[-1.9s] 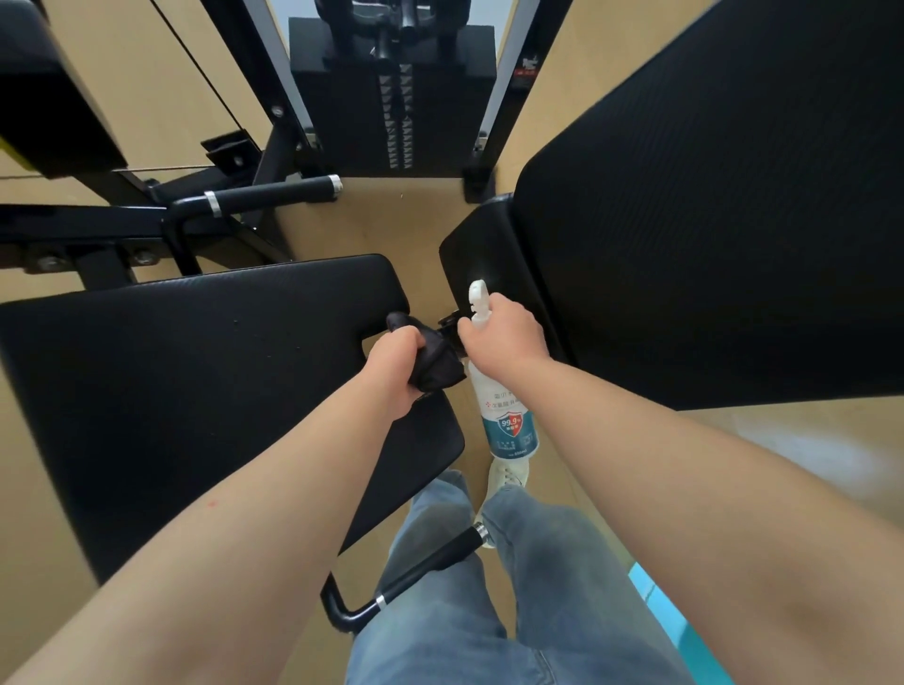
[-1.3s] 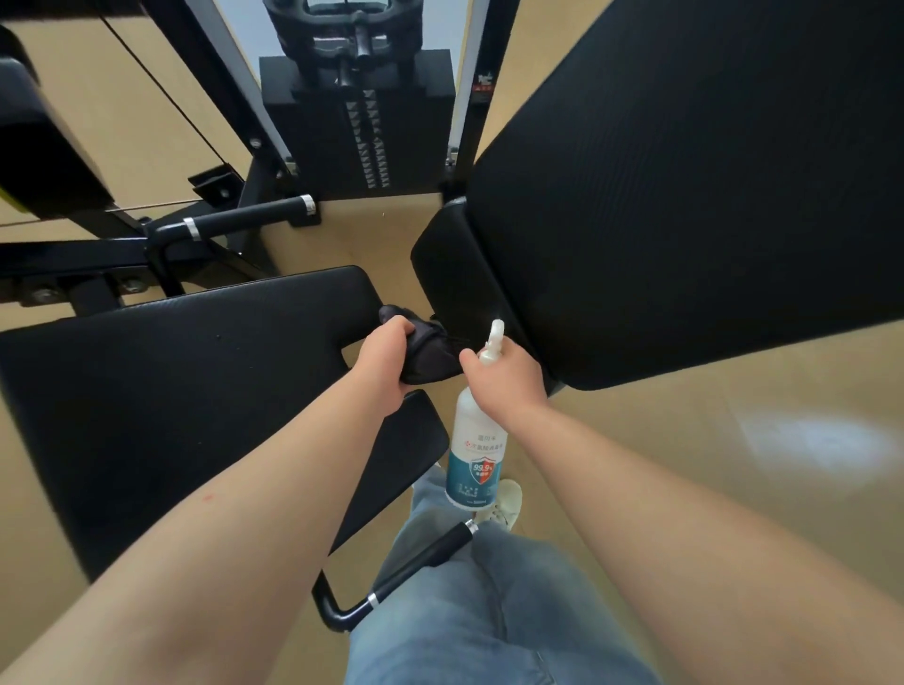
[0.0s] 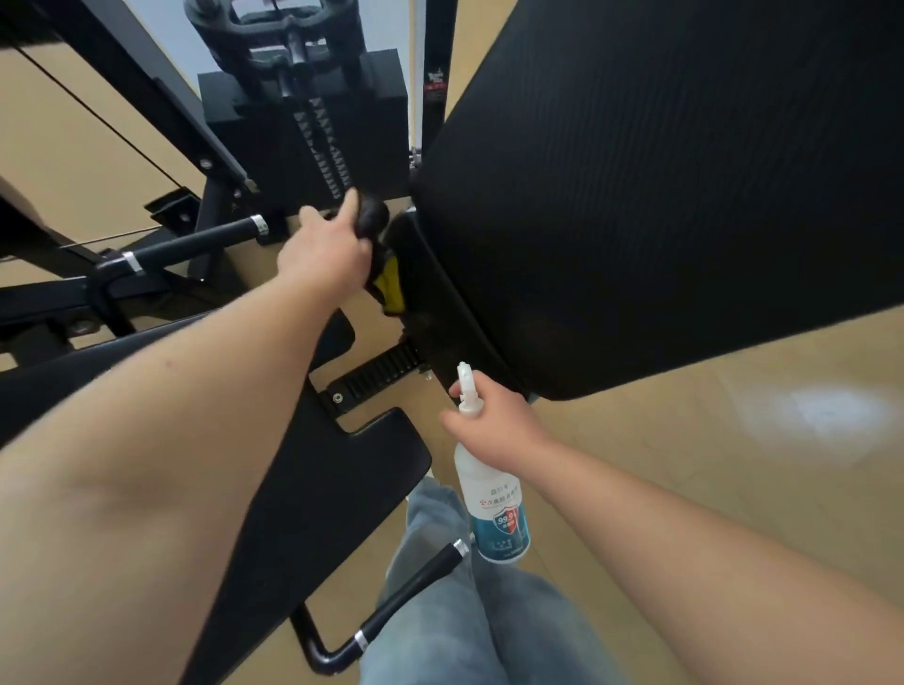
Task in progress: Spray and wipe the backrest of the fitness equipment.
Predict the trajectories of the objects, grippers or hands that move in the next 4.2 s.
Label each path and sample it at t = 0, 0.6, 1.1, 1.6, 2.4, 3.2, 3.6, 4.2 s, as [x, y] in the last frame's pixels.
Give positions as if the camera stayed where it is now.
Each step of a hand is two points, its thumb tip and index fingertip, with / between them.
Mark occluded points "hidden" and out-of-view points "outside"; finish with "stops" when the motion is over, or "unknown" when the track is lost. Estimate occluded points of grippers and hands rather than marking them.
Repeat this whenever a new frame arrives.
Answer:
white and teal spray bottle: [489, 484] [476, 450] [563, 520] [612, 568] [520, 505] [488, 470] [485, 469] [460, 442]
dark gray and yellow cloth: [374, 237] [414, 234] [495, 370] [503, 453] [405, 258] [420, 343] [379, 246] [369, 239]
left hand: [361, 231]/[347, 181] [429, 251]/[416, 234] [502, 391]/[498, 392] [497, 445]/[495, 423] [430, 255]/[381, 252] [442, 344]/[425, 352] [404, 238]/[376, 239] [368, 242]/[360, 244]
right hand: [448, 411]/[453, 399] [437, 383]/[440, 369] [523, 444]/[515, 416] [564, 497]/[560, 469] [479, 440]/[479, 419] [466, 421]/[455, 410] [466, 419]/[470, 419] [436, 398]/[427, 384]

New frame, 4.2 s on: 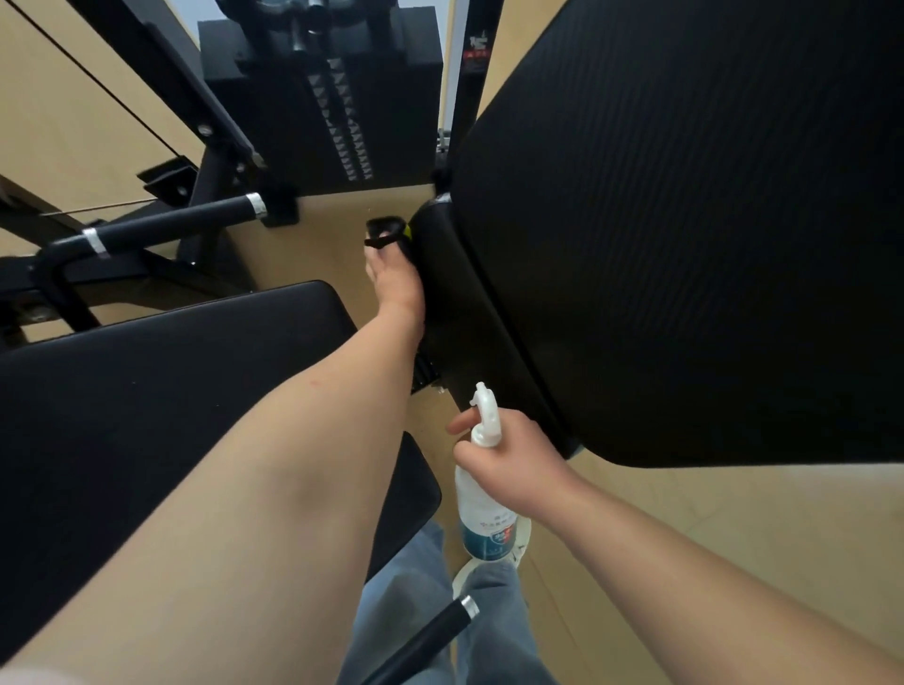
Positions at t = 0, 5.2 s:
white and teal spray bottle: [484, 501] [667, 666]
dark gray and yellow cloth: [387, 233] [526, 421]
left hand: [386, 236]/[376, 237] [575, 436]/[493, 392]
right hand: [458, 442]/[446, 420] [625, 583]/[605, 539]

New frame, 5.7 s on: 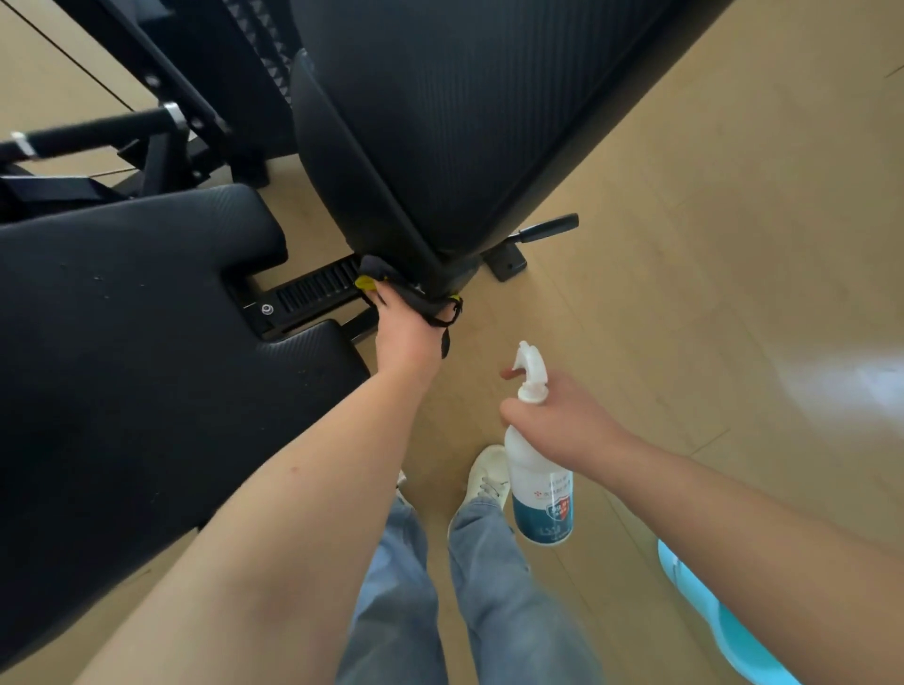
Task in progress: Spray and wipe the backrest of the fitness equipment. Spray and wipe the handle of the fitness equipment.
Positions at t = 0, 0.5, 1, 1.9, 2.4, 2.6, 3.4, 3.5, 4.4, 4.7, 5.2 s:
white and teal spray bottle: [538, 469] [502, 477] [457, 469] [250, 343] [112, 199] [90, 173] [120, 158] [126, 162] [205, 145] [199, 149] [215, 134]
dark gray and yellow cloth: [410, 292] [402, 363] [347, 400] [119, 264] [19, 216] [13, 190] [28, 184] [28, 182] [47, 92] [66, 120] [148, 114]
left hand: [451, 295]/[384, 265] [388, 339]/[392, 349] [314, 380]/[348, 383] [87, 231]/[142, 277] outside/[47, 200] outside/[38, 199] outside/[4, 200] outside/[7, 194] [14, 46]/[5, 63] [19, 83]/outside [136, 136]/[124, 111]
right hand: [505, 402]/[496, 371] [463, 411]/[452, 382] [397, 396]/[377, 357] [142, 292]/[135, 267] [2, 193]/outside [0, 173]/outside [24, 129]/[37, 129] [37, 131]/[51, 134] [143, 113]/[164, 122] [138, 112]/[159, 123] [176, 106]/[177, 121]

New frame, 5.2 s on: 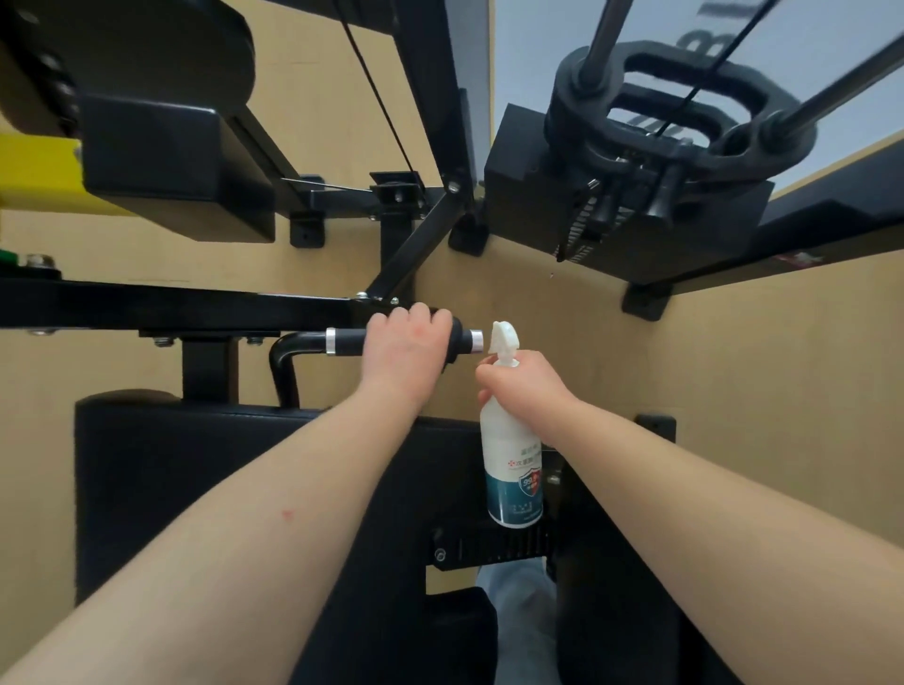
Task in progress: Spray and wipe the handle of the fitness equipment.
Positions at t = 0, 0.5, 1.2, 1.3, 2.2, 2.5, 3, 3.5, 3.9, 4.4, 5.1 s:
white and teal spray bottle: [511, 438] [514, 435] [504, 445] [503, 450] [494, 495] [471, 546] outside outside outside outside outside
dark gray and yellow cloth: [452, 336] [415, 341] [434, 350] [468, 345] [361, 334] [291, 410] outside outside outside outside outside
left hand: [429, 353]/[432, 323] [407, 353]/[409, 316] [419, 342]/[421, 317] [450, 337]/[451, 321] [344, 378]/[343, 356] [271, 452]/[279, 445] outside outside outside outside outside
right hand: [488, 372]/[479, 382] [489, 367]/[479, 373] [469, 382]/[471, 394] [473, 392]/[474, 400] [449, 416]/[453, 396] [415, 491]/[424, 426] outside outside outside outside outside

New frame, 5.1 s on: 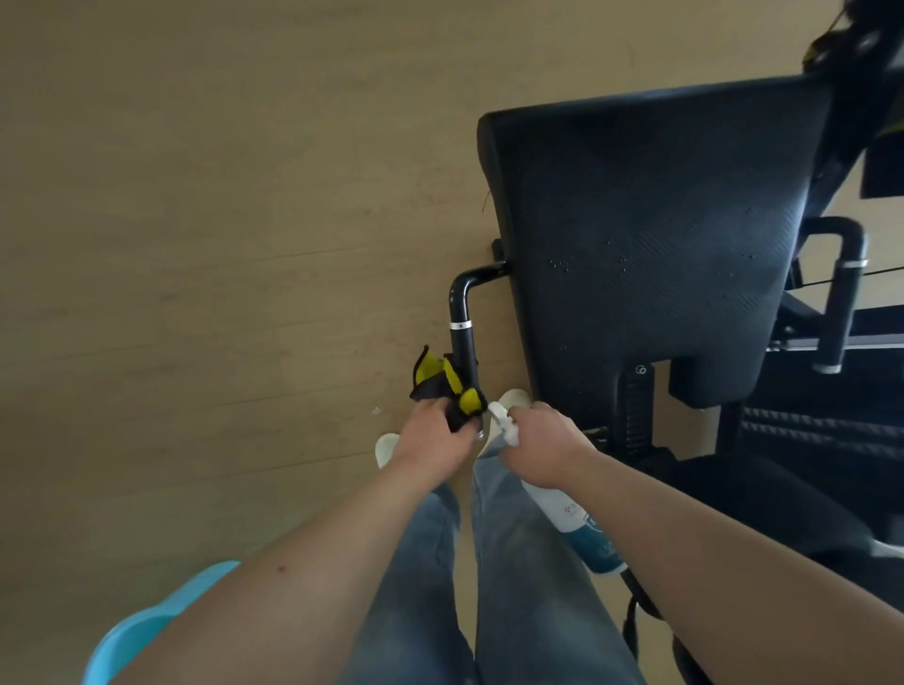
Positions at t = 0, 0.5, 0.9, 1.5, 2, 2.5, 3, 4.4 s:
white and teal spray bottle: [559, 504] [573, 484] [580, 469] [571, 457] [576, 470] [584, 459] [584, 478] hidden
dark gray and yellow cloth: [446, 387] [467, 391] [477, 355] [473, 377] [474, 362] [450, 352] [423, 348] hidden
left hand: [479, 417]/[466, 423] [497, 415]/[471, 412] [496, 356]/[466, 355] [487, 384]/[483, 404] [502, 354]/[476, 351] [450, 308]/[430, 349] [386, 236]/[411, 293] unknown
right hand: [505, 442]/[509, 431] [522, 419]/[527, 399] [527, 408]/[528, 390] [519, 400]/[519, 378] [525, 416]/[523, 395] [530, 405]/[533, 384] [554, 389]/[544, 320] unknown

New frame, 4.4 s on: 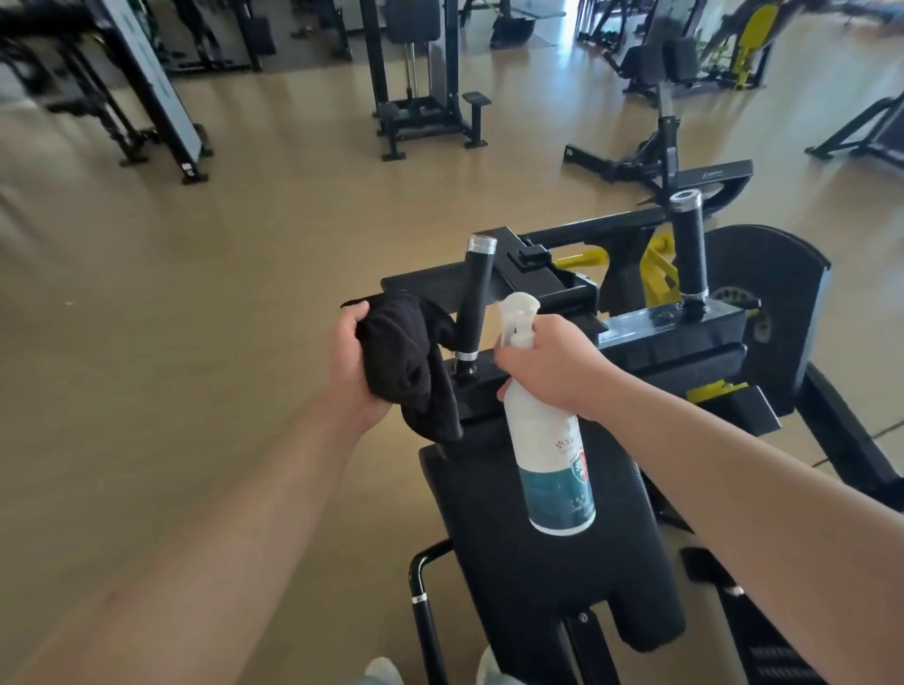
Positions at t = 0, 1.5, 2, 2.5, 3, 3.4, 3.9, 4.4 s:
white and teal spray bottle: [545, 431] [565, 434] [558, 438] [552, 412] [555, 408] [552, 407] [546, 411] [583, 409]
dark gray and yellow cloth: [408, 356] [470, 288] [459, 326] [473, 256] [458, 326] [481, 258] [454, 332] [520, 352]
left hand: [370, 304]/[408, 309] [498, 306]/[500, 294] [489, 354]/[486, 339] [496, 266]/[498, 272] [488, 357]/[478, 346] [503, 278]/[519, 265] [461, 332]/[447, 340] [542, 361]/[531, 345]
right hand: [499, 350]/[513, 358] [528, 362]/[545, 358] [522, 365]/[542, 357] [520, 338]/[538, 329] [517, 342]/[528, 331] [516, 342]/[523, 330] [511, 342]/[525, 332] [563, 325]/[583, 329]

